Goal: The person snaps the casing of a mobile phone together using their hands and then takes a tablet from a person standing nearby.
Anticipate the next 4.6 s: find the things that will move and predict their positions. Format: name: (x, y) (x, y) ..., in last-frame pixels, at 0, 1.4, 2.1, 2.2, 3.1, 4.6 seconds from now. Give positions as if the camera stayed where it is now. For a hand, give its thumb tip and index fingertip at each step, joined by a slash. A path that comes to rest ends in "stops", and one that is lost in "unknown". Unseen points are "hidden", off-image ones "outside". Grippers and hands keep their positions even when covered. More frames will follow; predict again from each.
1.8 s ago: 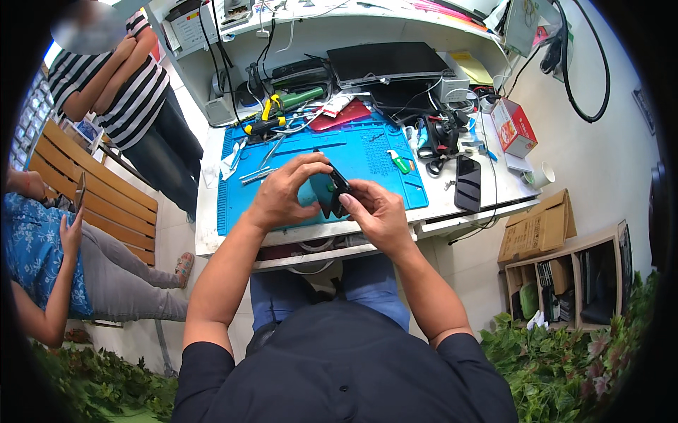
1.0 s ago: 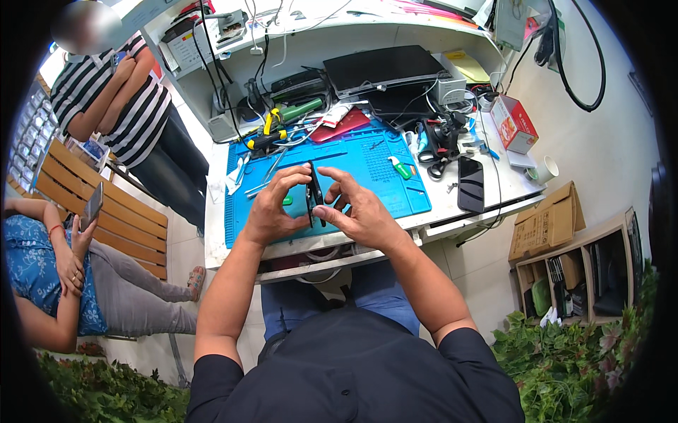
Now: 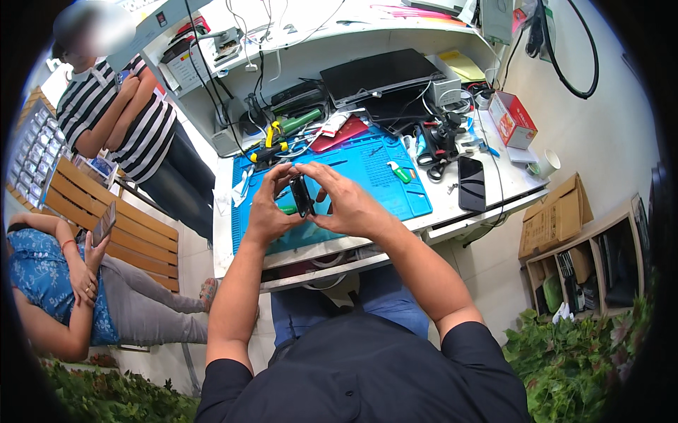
black smartphone with loose casing: (302, 196) (324, 174) (329, 171) (331, 169) (334, 203) (317, 205)
left hand: (311, 214)/(289, 165) (320, 206)/(317, 168) (323, 205)/(323, 169) (325, 204)/(325, 168) (314, 227)/(321, 182) (314, 198)/(299, 158)
right hand: (310, 218)/(298, 164) (317, 189)/(319, 139) (322, 194)/(325, 143) (325, 188)/(328, 141) (346, 223)/(346, 184) (321, 228)/(319, 215)

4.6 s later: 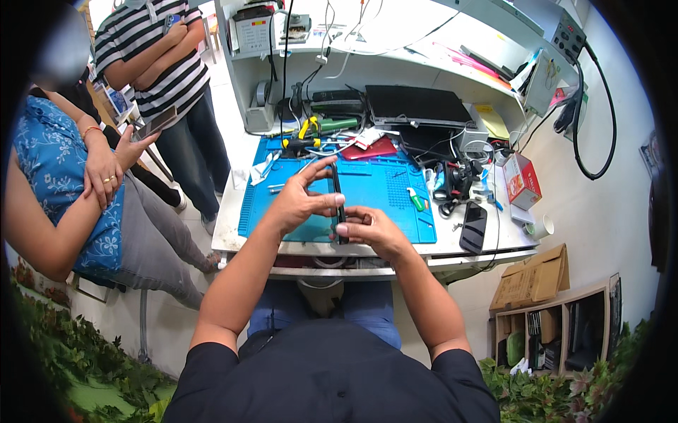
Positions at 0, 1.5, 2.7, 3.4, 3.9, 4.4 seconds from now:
left hand: (342, 198)/(334, 157) (321, 181)/(324, 175) (313, 177)/(323, 172) (304, 181)/(321, 172) (307, 181)/(319, 171) (308, 196)/(319, 181)
right hand: (339, 228)/(334, 216) (330, 241)/(331, 217) (328, 242)/(330, 217) (326, 241)/(329, 212) (327, 238)/(332, 204) (329, 238)/(337, 196)

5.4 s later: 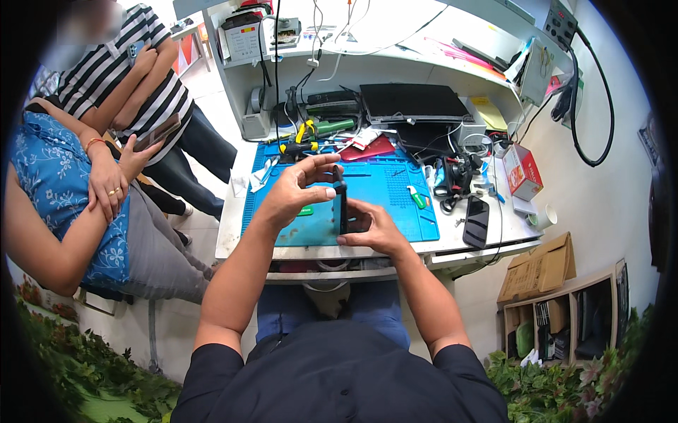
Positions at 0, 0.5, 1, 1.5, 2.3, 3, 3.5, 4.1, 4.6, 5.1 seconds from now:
left hand: (334, 196)/(337, 157) (357, 219)/(340, 182) (355, 215)/(336, 186) (354, 211)/(341, 187) (334, 182)/(340, 169) (325, 183)/(324, 179) (310, 186)/(328, 161) (301, 192)/(322, 153) (302, 190)/(321, 153) (305, 185)/(319, 154)
right hand: (338, 243)/(334, 203) (346, 241)/(338, 202) (348, 237)/(339, 202) (348, 232)/(339, 204) (341, 239)/(339, 207) (338, 244)/(336, 213) (339, 240)/(342, 201) stops

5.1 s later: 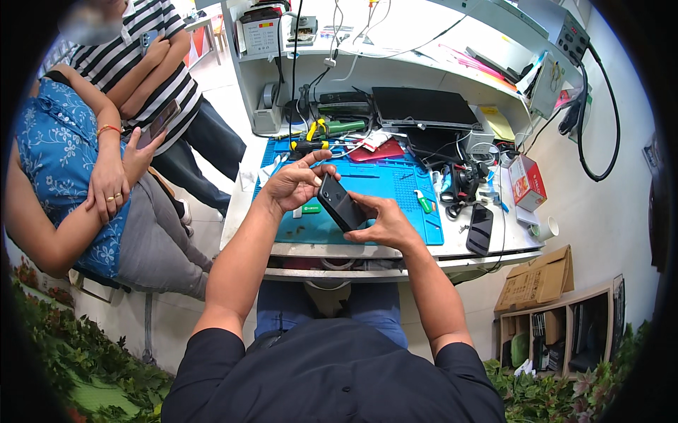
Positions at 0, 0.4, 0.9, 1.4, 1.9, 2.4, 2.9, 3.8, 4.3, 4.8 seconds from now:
black smartphone with loose casing: (342, 204) (343, 203) (348, 199) (349, 197) (349, 196) (353, 196) (350, 197) (349, 188) (345, 193) (344, 196)
left hand: (314, 184)/(330, 153) (317, 178)/(331, 152) (347, 205)/(342, 180) (352, 203)/(340, 181) (352, 204)/(341, 179) (357, 206)/(344, 176) (357, 210)/(347, 179) (352, 198)/(340, 175) (345, 200)/(339, 181) (336, 181)/(338, 183)
right hand: (349, 238)/(350, 196) (349, 237)/(350, 195) (348, 227)/(347, 193) (350, 223)/(344, 194) (350, 223)/(347, 193) (353, 227)/(350, 191) (352, 228)/(350, 193) (355, 217)/(353, 185) (345, 213)/(344, 189) (341, 215)/(343, 191)

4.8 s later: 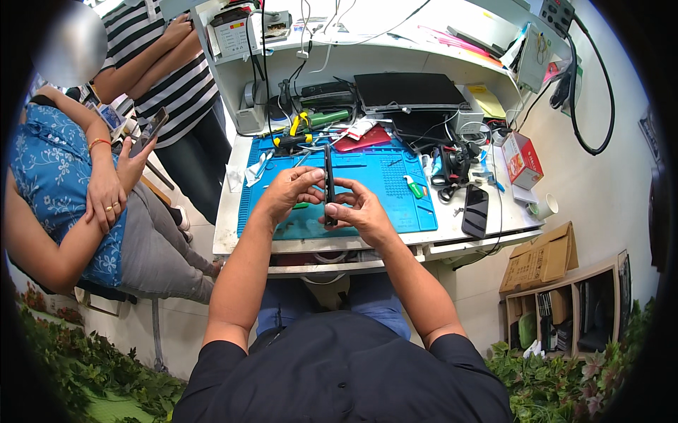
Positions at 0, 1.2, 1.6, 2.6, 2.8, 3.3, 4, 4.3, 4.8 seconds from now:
black smartphone with loose casing: (329, 187) (326, 203) (325, 215) (317, 192) (319, 191) (327, 193) stops
left hand: (320, 172)/(324, 175) (302, 217)/(339, 165) (300, 232)/(336, 180) (331, 208)/(322, 167) (329, 199)/(317, 164) (334, 206)/(321, 167) (335, 208)/(323, 169) stops
right hand: (326, 206)/(329, 182) (368, 201)/(318, 202) (366, 203)/(314, 211) (332, 224)/(329, 207) (334, 219)/(328, 205) (328, 166)/(322, 148) (334, 174)/(326, 156) stops

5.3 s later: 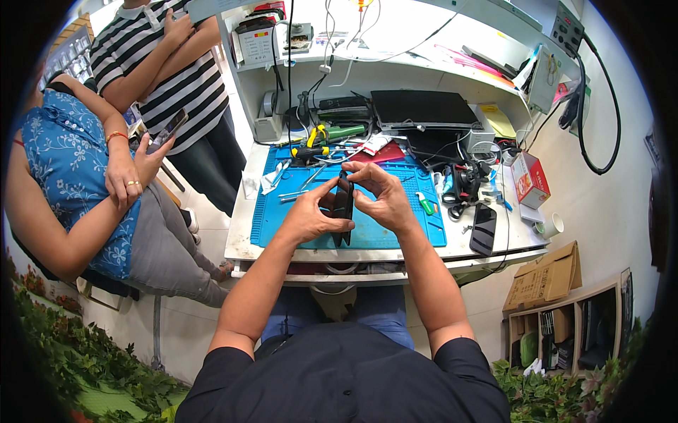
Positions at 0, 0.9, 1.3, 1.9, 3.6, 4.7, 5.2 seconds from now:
left hand: (352, 225)/(337, 180) (353, 229)/(342, 184) (353, 234)/(344, 186) (353, 240)/(345, 188) stops
right hand: (354, 193)/(349, 181) (354, 192)/(350, 184) (357, 196)/(360, 181) (361, 208)/(364, 183) (358, 208)/(363, 192) (353, 194)/(365, 181) (354, 182)/(358, 170)

